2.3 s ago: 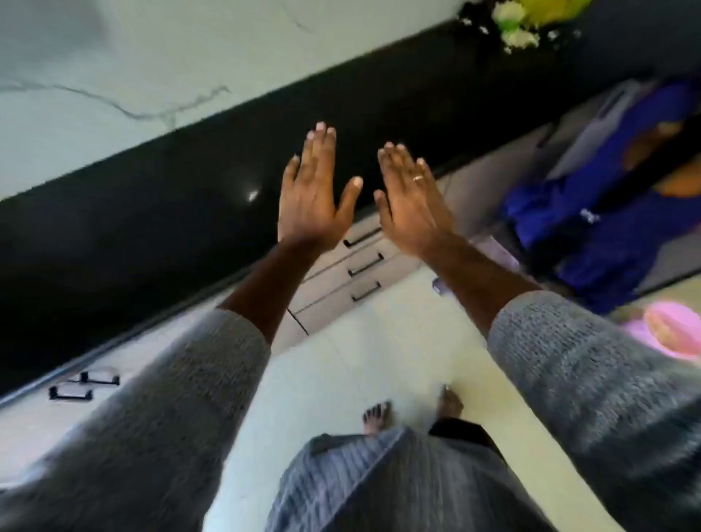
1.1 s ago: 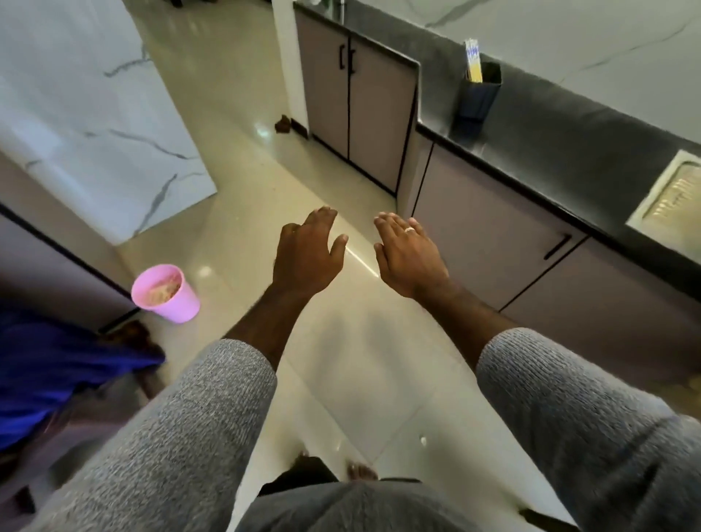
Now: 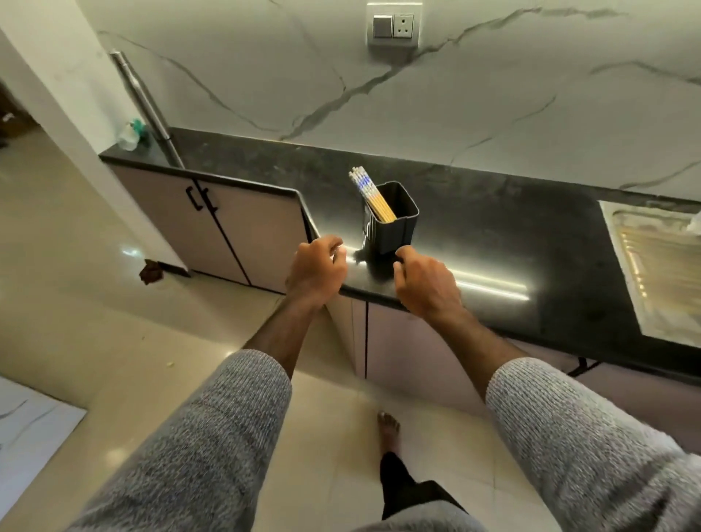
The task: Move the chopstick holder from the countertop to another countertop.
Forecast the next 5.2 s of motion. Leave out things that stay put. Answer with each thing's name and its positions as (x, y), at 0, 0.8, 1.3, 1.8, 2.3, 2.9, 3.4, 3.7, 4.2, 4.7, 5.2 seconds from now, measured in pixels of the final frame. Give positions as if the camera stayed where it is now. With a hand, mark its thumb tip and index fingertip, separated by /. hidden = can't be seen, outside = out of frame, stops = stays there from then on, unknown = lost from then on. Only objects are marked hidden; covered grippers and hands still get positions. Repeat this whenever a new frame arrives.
black ribbed chopstick holder: (390, 223) (390, 217) (373, 218) (371, 218) (371, 213) (367, 214) (341, 243) (303, 323) outside hidden hidden
left hand: (344, 248)/(343, 246) (377, 210)/(370, 219) (334, 215)/(329, 215) (362, 213)/(341, 216) (356, 208)/(355, 213) (342, 207)/(340, 210) (318, 243)/(309, 250) (285, 345)/(267, 348) outside unknown
right hand: (397, 262)/(399, 260) (387, 171)/(387, 169) (395, 183)/(385, 194) (389, 185)/(384, 185) (388, 186)/(387, 185) (390, 190)/(377, 196) (358, 208)/(345, 217) (318, 280)/(300, 293) outside unknown

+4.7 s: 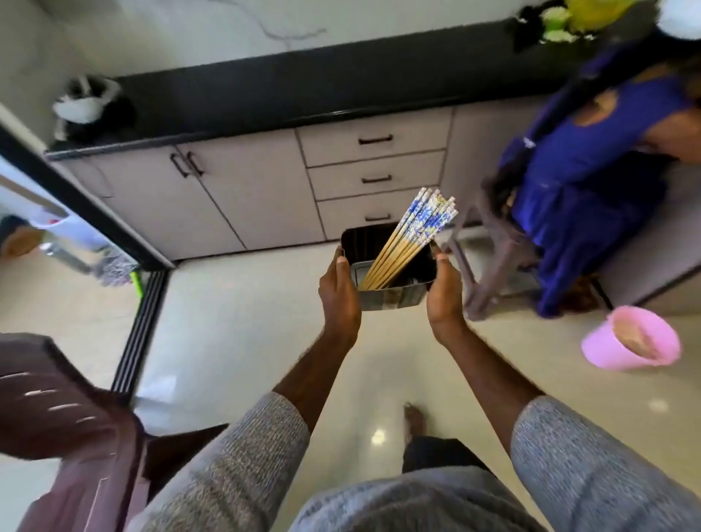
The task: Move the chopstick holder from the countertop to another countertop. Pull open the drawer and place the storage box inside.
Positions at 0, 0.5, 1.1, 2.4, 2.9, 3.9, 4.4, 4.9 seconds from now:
black ribbed chopstick holder: (389, 269) (347, 138) (340, 88) (328, 72) stops
left hand: (341, 256)/(351, 253) (309, 123)/(324, 139) (317, 62)/(317, 71) (312, 51)/(301, 55) (317, 80)/(313, 77) (343, 114)/(344, 100) (335, 114)/(341, 101) (336, 113)/(341, 101)
right hand: (438, 257)/(429, 243) (378, 103)/(370, 114) (358, 66)/(357, 67) (341, 50)/(343, 51) (348, 72)/(350, 71) (367, 144)/(368, 135) (368, 152)/(368, 144) (371, 161)/(370, 148)

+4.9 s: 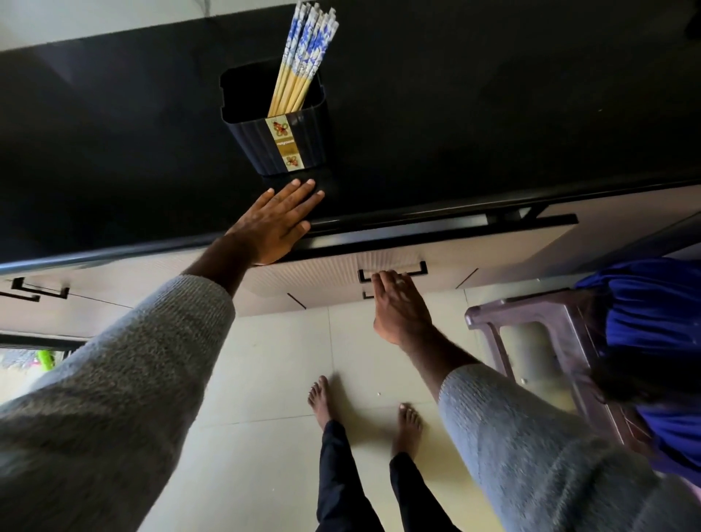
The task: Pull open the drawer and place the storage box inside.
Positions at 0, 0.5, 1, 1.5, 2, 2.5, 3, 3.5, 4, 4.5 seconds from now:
kitchen drawer with black handle: (389, 250) (400, 284) (404, 305) (406, 325) (394, 334) stops
white slotted storage box: hidden hidden (398, 240) (398, 240) (398, 240) (398, 240) (395, 248) (381, 325) (376, 346) (374, 347)
left hand: (306, 223)/(317, 190) (308, 224)/(316, 192) (318, 246)/(313, 204) (383, 371)/(380, 334) (386, 344)/(386, 303) (329, 250)/(337, 256) (333, 248)/(332, 254) (309, 347)/(318, 349) (305, 363)/(312, 363) (251, 274)/(251, 277)
right hand: (381, 311)/(378, 273) (407, 404)/(390, 353) (412, 452)/(398, 399) (418, 478)/(424, 487) (428, 364)/(422, 347) (451, 258)/(456, 257) (455, 262)/(457, 257) (460, 326)/(449, 313) (451, 353)/(448, 343) (420, 302)/(412, 292)

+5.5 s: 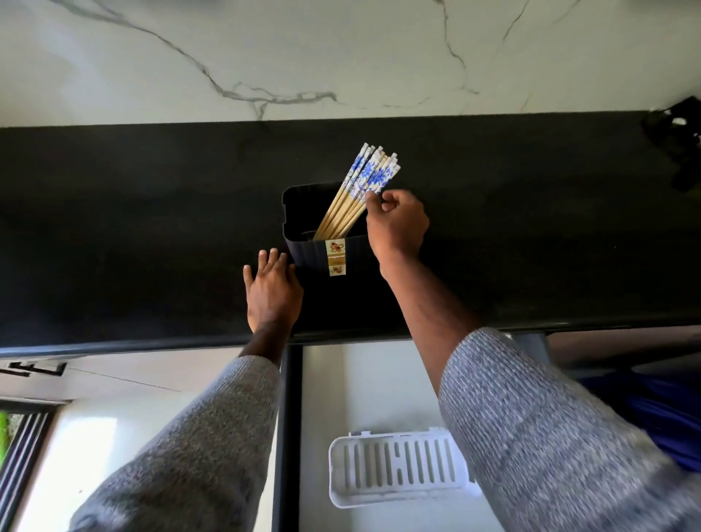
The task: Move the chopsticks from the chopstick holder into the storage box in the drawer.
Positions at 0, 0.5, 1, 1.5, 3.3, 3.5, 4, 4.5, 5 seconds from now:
pair of blue-patterned wooden chopsticks: hidden (367, 203) (407, 194) (445, 352) (388, 448) stops
pair of blue-patterned wooden chopsticks: hidden hidden hidden hidden hidden hidden hidden (364, 198) (374, 188)
left hand: (288, 265)/(285, 254) (308, 300)/(287, 270) (309, 301)/(288, 270) (309, 304)/(288, 274) (308, 307)/(297, 277) stops
right hand: (371, 189)/(384, 193) (376, 188)/(373, 201) (437, 172)/(434, 179) (490, 357)/(489, 358) (413, 454)/(417, 451) (409, 410)/(407, 401) (379, 203)/(391, 201) (370, 180)/(374, 185) (377, 172)/(380, 175)

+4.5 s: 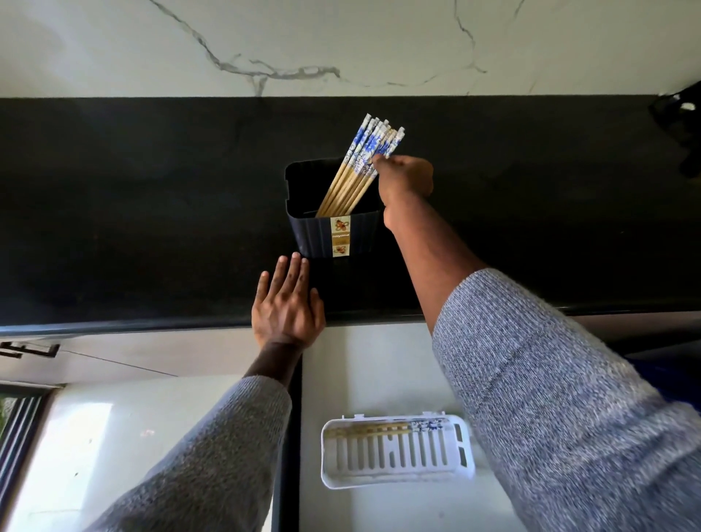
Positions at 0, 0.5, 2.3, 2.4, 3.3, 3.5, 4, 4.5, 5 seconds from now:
pair of blue-patterned wooden chopsticks: (370, 176) (381, 164) (405, 441) (403, 440) (391, 437) stops
pair of blue-patterned wooden chopsticks: hidden hidden hidden hidden hidden hidden (368, 177) (375, 173) (431, 160)
right hand: (376, 157)/(381, 162) (384, 148)/(387, 152) (431, 432)/(430, 434) (426, 433)/(425, 437) (397, 224)/(400, 225) (388, 175)/(398, 176) (369, 160)/(374, 166) (379, 154)/(386, 153) (466, 133)/(465, 136)

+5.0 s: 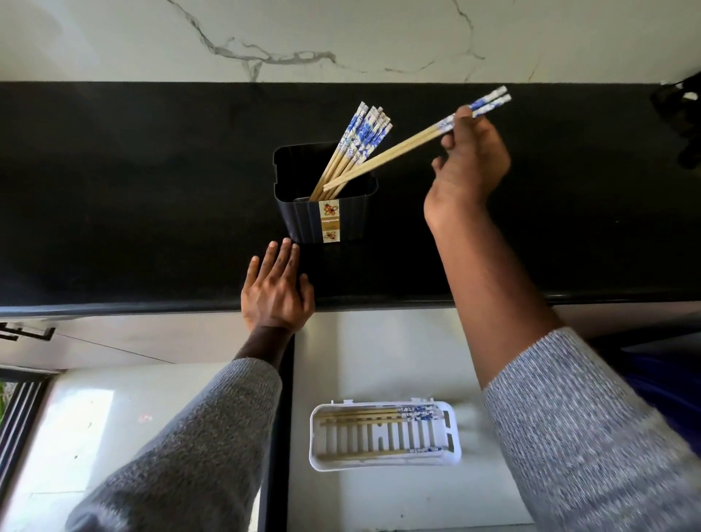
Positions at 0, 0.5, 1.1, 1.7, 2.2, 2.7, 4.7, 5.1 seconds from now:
pair of blue-patterned wooden chopsticks: (416, 140) (395, 399) (392, 429) (379, 453) stops
pair of blue-patterned wooden chopsticks: hidden hidden hidden hidden (360, 163) (359, 162) (377, 452) (377, 452)
right hand: (455, 115)/(454, 118) (437, 384)/(434, 383) (417, 422)/(419, 422) (402, 284)/(401, 283) (369, 146)/(379, 151) (368, 139)/(372, 144) (413, 407)/(408, 400) (387, 228)/(385, 225)

